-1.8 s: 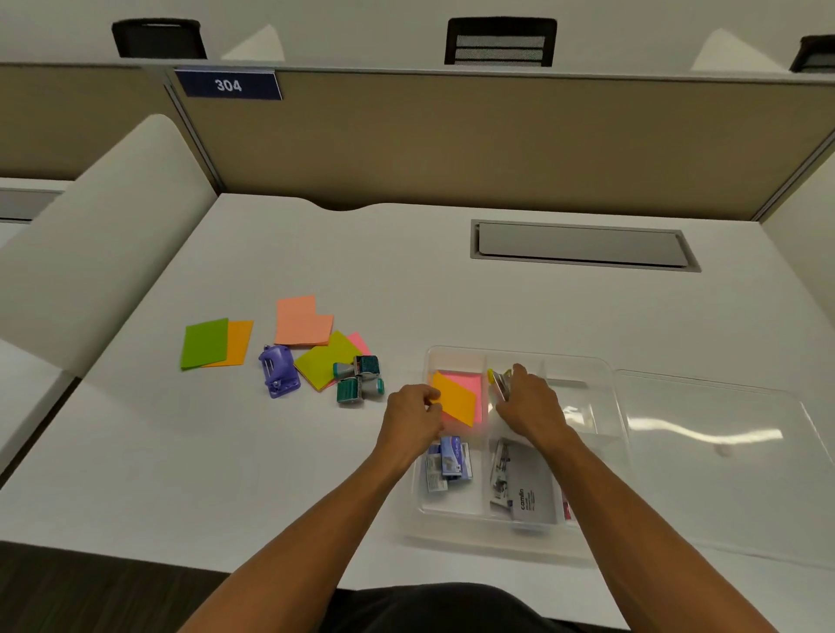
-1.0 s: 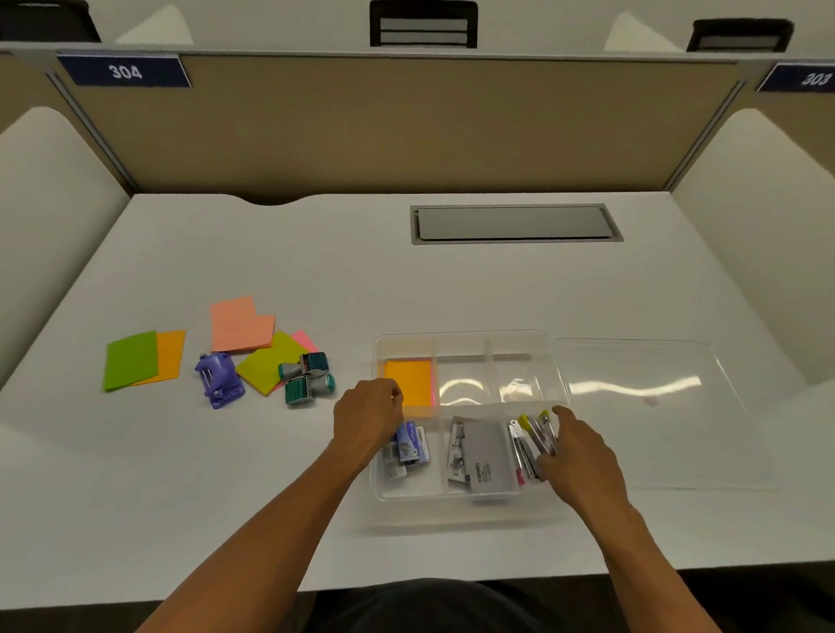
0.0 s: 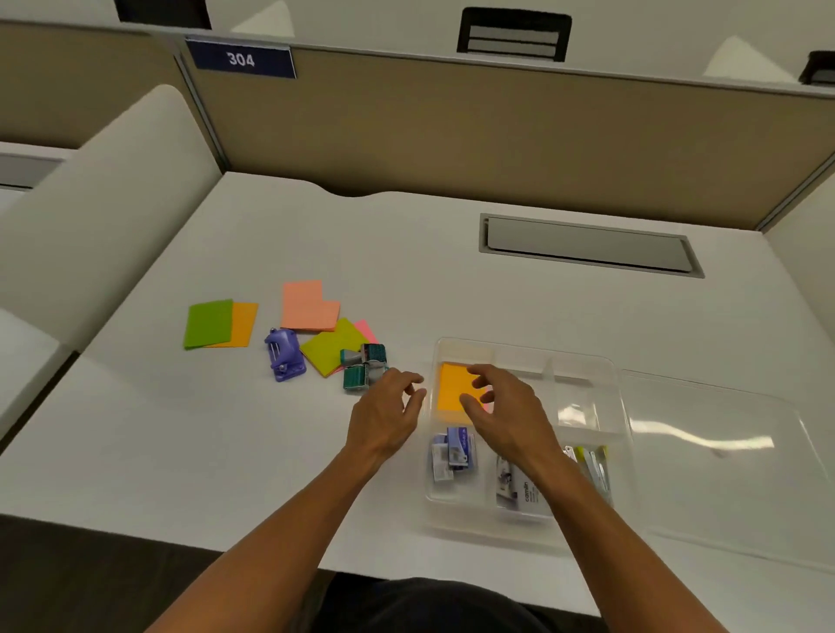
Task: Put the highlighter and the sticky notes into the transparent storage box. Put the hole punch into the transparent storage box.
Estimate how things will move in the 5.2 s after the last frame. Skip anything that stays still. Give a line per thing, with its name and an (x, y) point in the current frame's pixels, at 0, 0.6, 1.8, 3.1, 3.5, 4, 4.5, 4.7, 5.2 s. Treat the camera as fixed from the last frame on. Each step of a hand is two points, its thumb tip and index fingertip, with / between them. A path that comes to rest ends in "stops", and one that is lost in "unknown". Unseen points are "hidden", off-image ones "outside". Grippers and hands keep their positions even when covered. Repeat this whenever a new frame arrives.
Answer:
teal and silver binder clips: (367, 355) (367, 355) (391, 342) (522, 378) (519, 389) stops
teal and silver binder clips: (361, 377) (361, 377) (369, 404) (509, 410) (512, 412) (522, 413) stops
left hand: (423, 387)/(420, 375) (342, 368)/(330, 337) (375, 351)/(377, 333) (517, 379)/(519, 367) (521, 379)/(523, 361) (461, 366)/(460, 351) (319, 357)/(313, 337) (292, 374)/(272, 347) (286, 377)/(261, 356)
right hand: (462, 394)/(468, 366) (364, 403)/(364, 370) (371, 411)/(376, 392) (534, 414)/(525, 391) (527, 399)/(525, 379) (475, 378)/(473, 353) (392, 379)/(394, 336) (361, 384)/(359, 340) (296, 404)/(298, 366)

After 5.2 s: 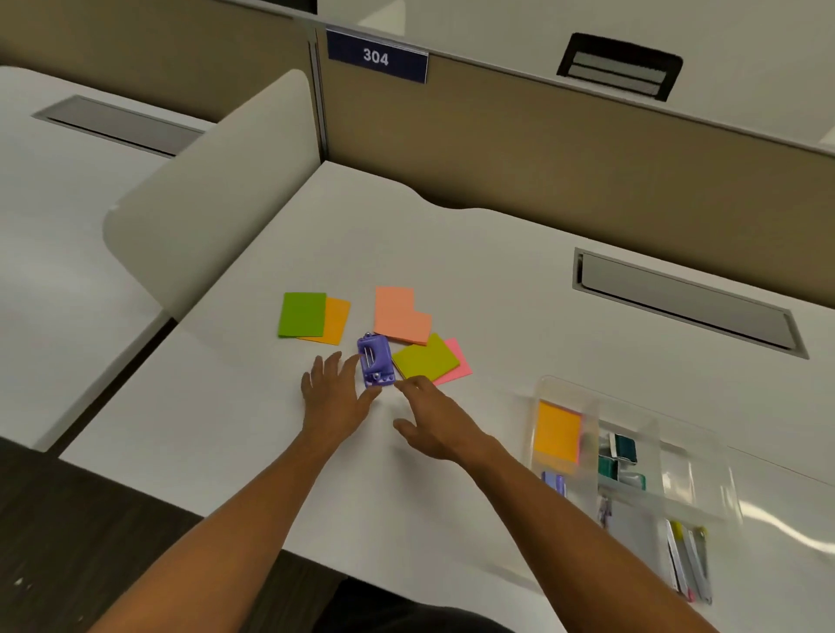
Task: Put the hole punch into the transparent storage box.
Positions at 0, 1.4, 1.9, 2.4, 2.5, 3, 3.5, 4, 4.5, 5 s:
purple hole punch: (376, 360) (403, 385) (514, 426) (605, 476) (617, 479) (687, 483) (705, 483) (683, 470) (674, 470) (674, 470)
yellow-green sticky note pad: (425, 360) (425, 360) (425, 360) (427, 362) (424, 359) (446, 373) (561, 411) (563, 428) (559, 435) (559, 435)
left hand: (378, 385)/(352, 358) (378, 391)/(351, 363) (433, 379)/(404, 351) (418, 371)/(404, 360) (417, 370)/(401, 361) (433, 367)/(422, 369) (551, 414)/(536, 411) (553, 441)/(546, 425) (554, 425)/(548, 418) (487, 409)/(489, 401)
right hand: (394, 419)/(396, 379) (406, 384)/(411, 388) (525, 429)/(526, 434) (619, 481)/(615, 480) (630, 484)/(627, 484) (702, 486)/(699, 486) (724, 484)/(721, 484) (696, 464)/(694, 468) (691, 470)/(705, 448) (594, 419)/(612, 386)

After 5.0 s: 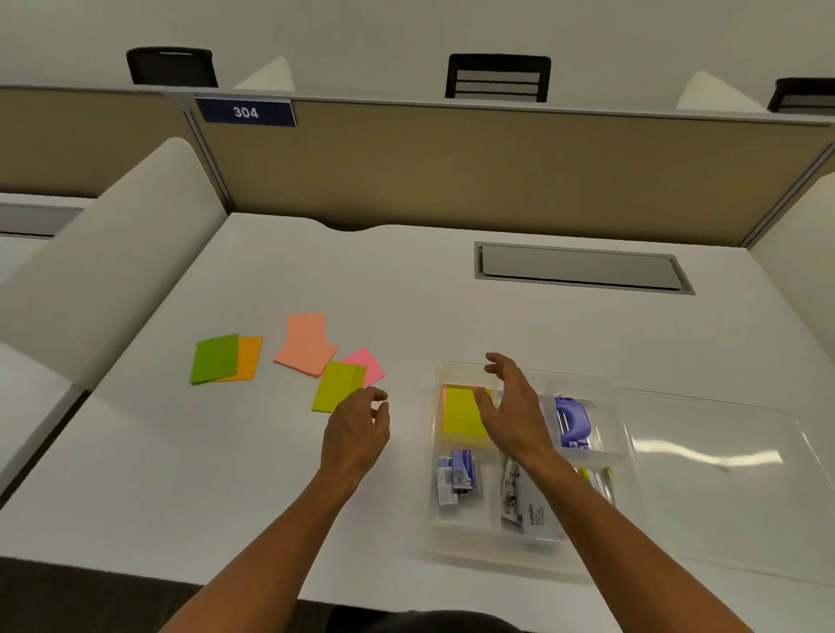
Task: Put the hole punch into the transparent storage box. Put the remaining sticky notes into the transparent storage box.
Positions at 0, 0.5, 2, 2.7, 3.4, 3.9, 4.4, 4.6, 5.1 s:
yellow-green sticky note pad: (338, 386) (338, 386) (340, 406) (338, 434) (478, 393) (528, 400) (499, 394) (480, 395) (456, 410)
green sticky note pad: (215, 359) (215, 359) (225, 363) (244, 414) (416, 396) (465, 402) (467, 420) (467, 420) hidden
left hand: (384, 403)/(386, 396) (281, 411)/(273, 391) (250, 389)/(205, 378) (246, 435)/(238, 438) (407, 415)/(403, 399) (454, 413)/(448, 399) (449, 405)/(442, 397) (429, 405)/(424, 400) (367, 399)/(365, 394)
right hand: (478, 389)/(488, 355) (364, 389)/(370, 352) (331, 420)/(369, 375) (350, 431)/(351, 406) (488, 396)/(497, 374) (537, 404)/(549, 382) (505, 398)/(514, 366) (487, 396)/(491, 360) (445, 383)/(441, 351)

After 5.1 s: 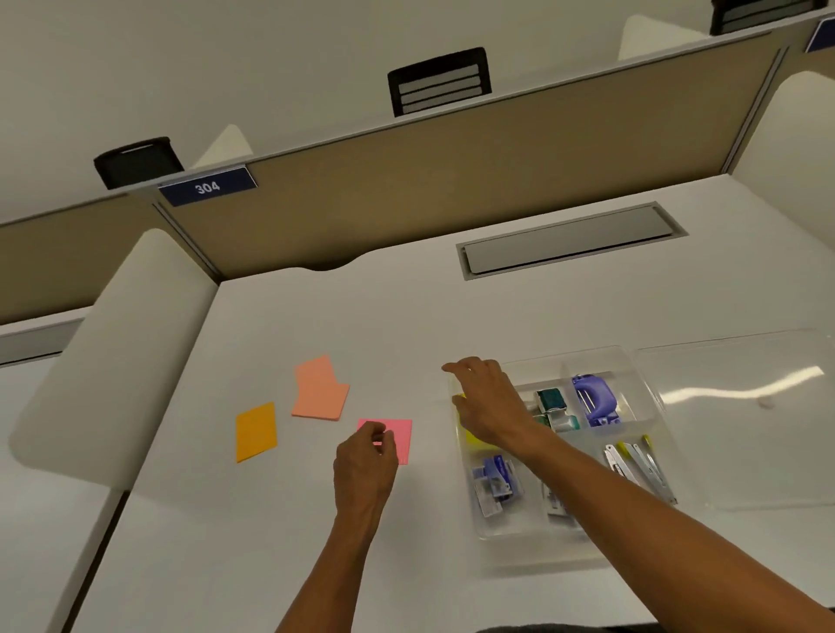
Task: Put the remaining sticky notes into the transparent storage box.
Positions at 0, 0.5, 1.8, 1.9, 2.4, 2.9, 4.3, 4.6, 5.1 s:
orange sticky note pad: (256, 432) (256, 432) (252, 426) (252, 432) (262, 447) (347, 398) (474, 399) stops
pink sticky note pad: (393, 439) (393, 439) (373, 443) (373, 442) (373, 454) (438, 421) (490, 397) (476, 411) (474, 422)
left hand: (386, 431)/(383, 426) (322, 456)/(301, 445) (282, 445)/(231, 434) (282, 451)/(230, 439) (275, 439)/(273, 461) (338, 410)/(323, 391) (446, 410)/(437, 399) (424, 418)/(418, 408) (377, 430)/(367, 420)
right hand: (458, 395)/(446, 364) (386, 438)/(381, 401) (376, 469)/(391, 418) (374, 470)/(394, 419) (378, 479)/(379, 425) (447, 417)/(450, 368) (501, 400)/(494, 377) (492, 426)/(478, 398) (454, 423)/(446, 397)

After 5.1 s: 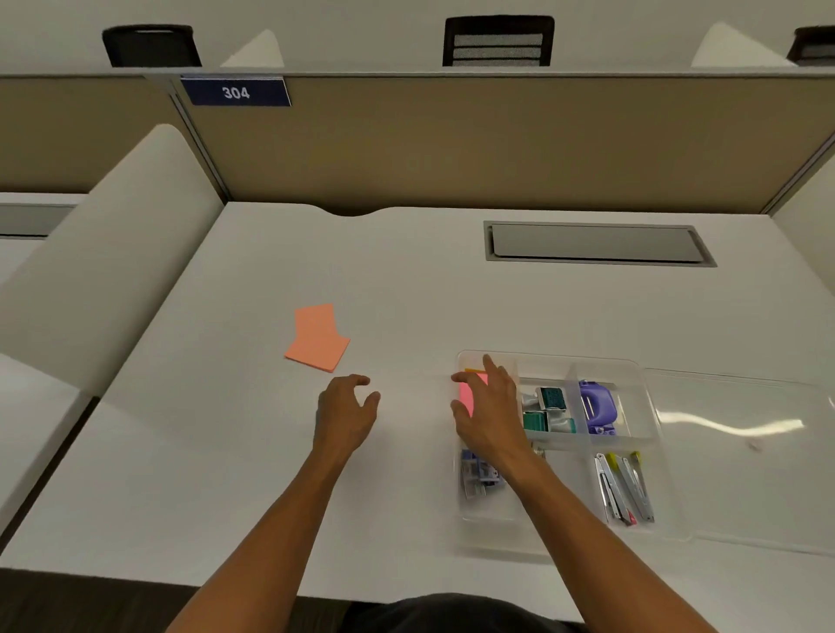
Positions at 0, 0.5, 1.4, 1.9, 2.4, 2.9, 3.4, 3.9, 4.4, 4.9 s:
salmon sticky note pad: (317, 351) (317, 351) (317, 351) (317, 351) (327, 342) (329, 340) (379, 343) (456, 367) (492, 390) (489, 399)
salmon sticky note pad: (314, 320) (314, 320) (314, 320) (320, 321) (359, 313) (470, 337) (503, 369) (487, 394) hidden hidden
left hand: (374, 392)/(365, 379) (322, 389)/(288, 369) (332, 359)/(284, 357) (329, 366)/(291, 347) (336, 363)/(300, 334) (332, 363)/(308, 335) (353, 353)/(358, 328) (431, 360)/(431, 333) (476, 370)/(482, 347) (502, 381)/(492, 354)
right hand: (456, 401)/(453, 374) (391, 396)/(389, 375) (331, 332)/(328, 302) (323, 342)/(324, 302) (368, 313)/(372, 307) (484, 346)/(481, 331) (531, 362)/(519, 346) (515, 384)/(487, 344) (594, 387)/(588, 361) (639, 408)/(634, 384)

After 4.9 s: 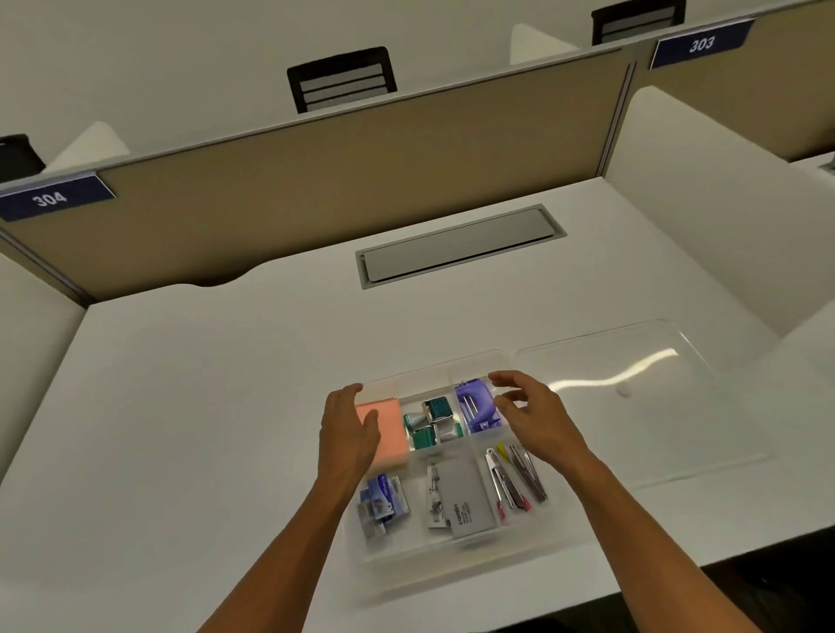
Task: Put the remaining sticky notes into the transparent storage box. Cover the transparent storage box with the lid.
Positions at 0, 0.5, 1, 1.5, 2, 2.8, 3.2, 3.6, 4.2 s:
transparent plastic lid: (630, 399) (630, 399) (630, 399) (621, 401) (643, 390) (719, 341) (611, 317) (460, 410) (446, 460)
left hand: (375, 410)/(361, 386) (472, 408)/(455, 375) (624, 462)/(622, 414) (597, 497)/(610, 470) (611, 451)/(618, 431) (607, 339)/(616, 325) (470, 231)/(436, 210) (324, 358)/(305, 342) (345, 420)/(330, 396)
right hand: (499, 396)/(491, 374) (587, 407)/(582, 381) (687, 417)/(705, 390) (701, 436)/(740, 413) (729, 410)/(769, 391) (833, 343)/outside (772, 335)/(725, 340) (592, 399)/(581, 387) (530, 466)/(556, 436)

